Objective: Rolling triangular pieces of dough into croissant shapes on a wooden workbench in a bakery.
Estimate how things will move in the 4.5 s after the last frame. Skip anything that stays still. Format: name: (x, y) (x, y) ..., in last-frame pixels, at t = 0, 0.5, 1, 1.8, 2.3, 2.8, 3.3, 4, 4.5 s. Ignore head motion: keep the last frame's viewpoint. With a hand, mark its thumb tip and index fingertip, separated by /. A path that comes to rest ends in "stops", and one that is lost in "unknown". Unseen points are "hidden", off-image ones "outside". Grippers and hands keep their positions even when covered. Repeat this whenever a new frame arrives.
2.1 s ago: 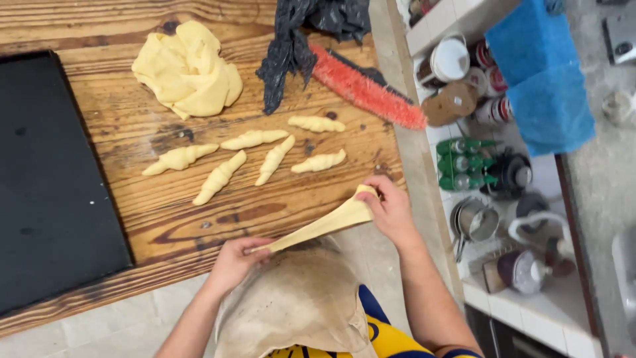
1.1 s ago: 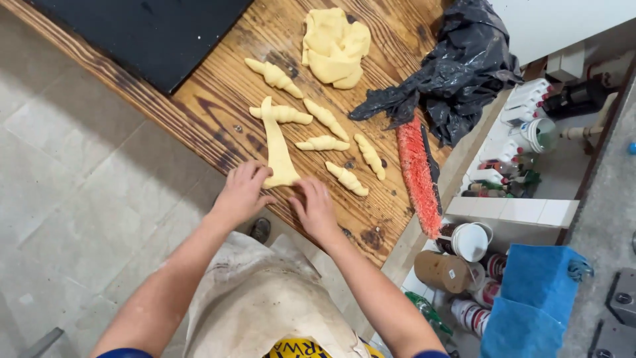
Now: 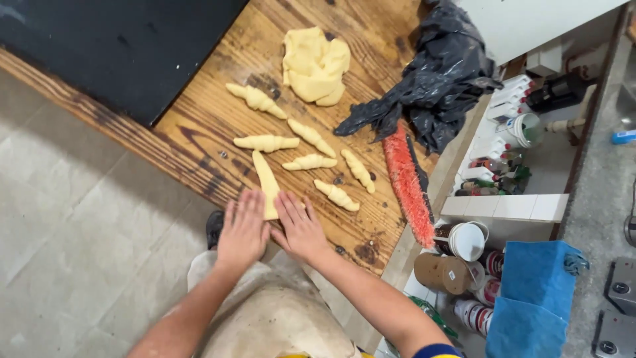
yellow croissant dough piece: (268, 191) (273, 198) (261, 192) (262, 193) (279, 208) (262, 187) (251, 186) (255, 187) (327, 112)
left hand: (268, 223)/(263, 195) (263, 197)/(269, 168) (250, 174)/(258, 151) (247, 182)/(254, 158) (256, 192)/(267, 176) (250, 186)/(259, 160) (231, 162)/(235, 138) (208, 157)/(213, 145) (210, 151)/(214, 149)
right hand: (269, 230)/(276, 199) (279, 222)/(277, 218) (255, 205)/(260, 169) (257, 201)/(263, 161) (273, 242)/(275, 208) (267, 210)/(260, 175) (239, 183)/(246, 146) (258, 192)/(261, 176) (309, 105)/(318, 99)

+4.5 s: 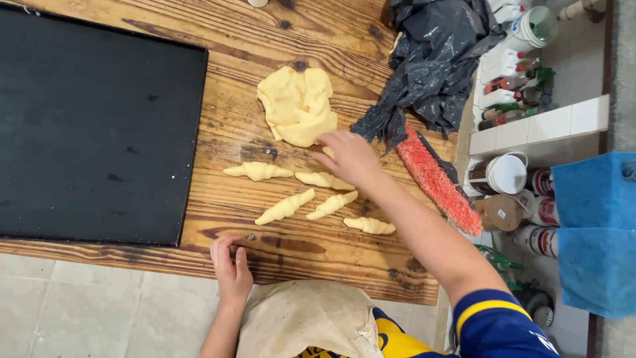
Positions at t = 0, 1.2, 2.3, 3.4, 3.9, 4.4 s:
yellow croissant dough piece: (329, 152) hidden (349, 160) stops
yellow croissant dough piece: (306, 130) (307, 153) (300, 279) (319, 297) (362, 292) (405, 294)
left hand: (238, 249)/(240, 239) (245, 244)/(243, 234) (307, 295)/(293, 244) (292, 305)/(300, 300) (299, 298)/(294, 310) (316, 291)/(322, 285)
right hand: (309, 157)/(314, 141) (316, 155)/(303, 158) (300, 280)/(301, 266) (343, 261)/(344, 262) (417, 268)/(425, 260) (467, 276)/(475, 268)

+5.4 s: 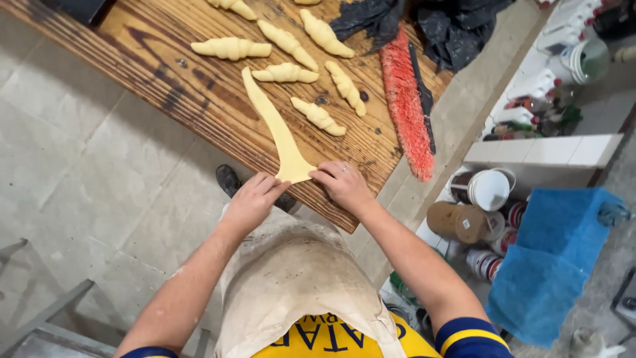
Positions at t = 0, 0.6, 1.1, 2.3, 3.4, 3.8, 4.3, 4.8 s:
yellow croissant dough piece: (283, 142) (274, 127) (277, 133) (267, 125) (274, 134) (245, 90) (273, 125) (366, 140)
left hand: (279, 191)/(285, 186) (261, 137)/(246, 108) (264, 132)/(263, 99) (254, 125)/(266, 101) (250, 119)/(259, 99) (216, 85)/(220, 73) (275, 144)/(270, 114) (259, 63)/(253, 41)
right hand: (315, 177)/(313, 174) (291, 138)/(294, 106) (281, 182)/(280, 148) (275, 142)/(266, 118) (280, 160)/(270, 141) (217, 47)/(226, 5) (275, 160)/(284, 115) (353, 152)/(375, 133)

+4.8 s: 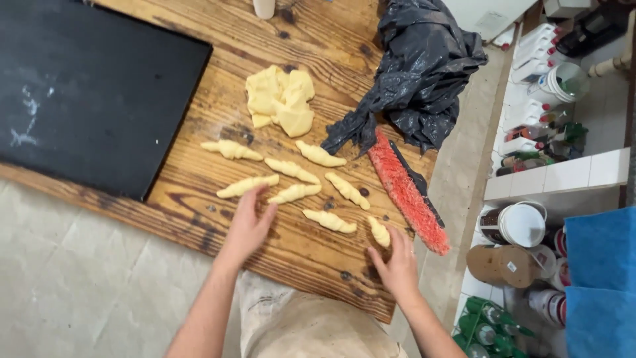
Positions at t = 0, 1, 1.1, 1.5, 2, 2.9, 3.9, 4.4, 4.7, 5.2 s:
yellow croissant dough piece: hidden (255, 117) (244, 122) (218, 102) (237, 160) (242, 217) (269, 227) (335, 268) (313, 254) (299, 242)
left hand: (275, 203)/(266, 185) (247, 144)/(250, 136) (245, 132)/(243, 119) (217, 97)/(218, 74) (232, 182)/(242, 166) (235, 230)/(245, 215) (227, 233)/(238, 231) (266, 263)/(270, 260) (251, 217)/(252, 211) (315, 278)/(314, 269)
right hand: (370, 248)/(385, 226) (262, 142)/(270, 107) (250, 140)/(257, 111) (214, 117)/(224, 103) (238, 152)/(264, 121) (250, 201)/(252, 204) (296, 215)/(301, 213) (384, 262)/(388, 256) (355, 271)/(352, 265) (324, 270)/(322, 263)

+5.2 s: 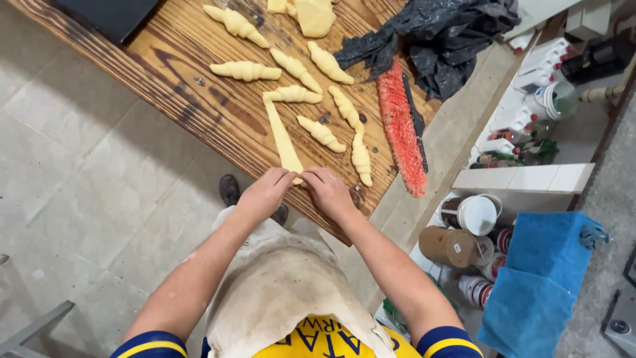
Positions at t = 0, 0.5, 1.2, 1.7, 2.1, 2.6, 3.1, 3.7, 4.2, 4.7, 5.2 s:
yellow croissant dough piece: (284, 147) (286, 158) (288, 160) (272, 139) (295, 167) (278, 140) (297, 153) (319, 166) (315, 180) (317, 184) (313, 186)
left hand: (292, 186)/(293, 177) (282, 215)/(294, 196) (271, 144)/(277, 117) (263, 126)/(268, 103) (273, 139)/(283, 118) (267, 135)/(278, 114) (278, 136)/(291, 119) (300, 155)/(303, 149) (311, 172)/(306, 165) (314, 182)/(309, 174) (312, 189)/(296, 169)
right hand: (302, 182)/(302, 176) (304, 208)/(295, 192) (293, 180)/(286, 174) (269, 143)/(274, 117) (294, 192)/(287, 171) (275, 156)/(274, 121) (297, 161)/(297, 141) (331, 161)/(324, 149) (310, 183)/(317, 164) (316, 186)/(317, 171) (332, 169)/(305, 168)

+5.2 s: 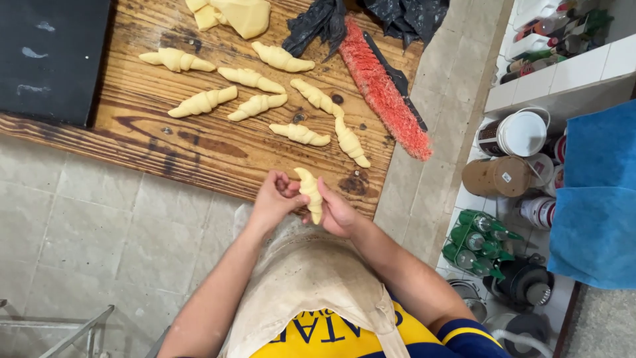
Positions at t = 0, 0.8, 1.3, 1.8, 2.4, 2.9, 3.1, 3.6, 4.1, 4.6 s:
yellow croissant dough piece: (310, 193) (328, 182) (339, 176) stops
yellow croissant dough piece: (245, 17) (236, 8) (247, 21) (264, 18) outside (186, 83) (175, 108) (170, 145) (169, 145) (148, 144)
left hand: (309, 198)/(289, 182) (125, 130)/(135, 130) (115, 107)/(122, 99) (254, 53)/(246, 8) outside (137, 102)/(152, 106) (171, 132)/(198, 101) (151, 144)/(166, 101) (147, 149)/(162, 154) (125, 163)/(145, 165)
right hand: (318, 175)/(293, 181) (215, 22)/outside (234, 52)/(239, 50) (251, 2)/outside outside (188, 78)/(191, 49) (159, 97)/(149, 84) (162, 115)/(158, 109) (157, 106)/(183, 111) (142, 101)/(150, 100)

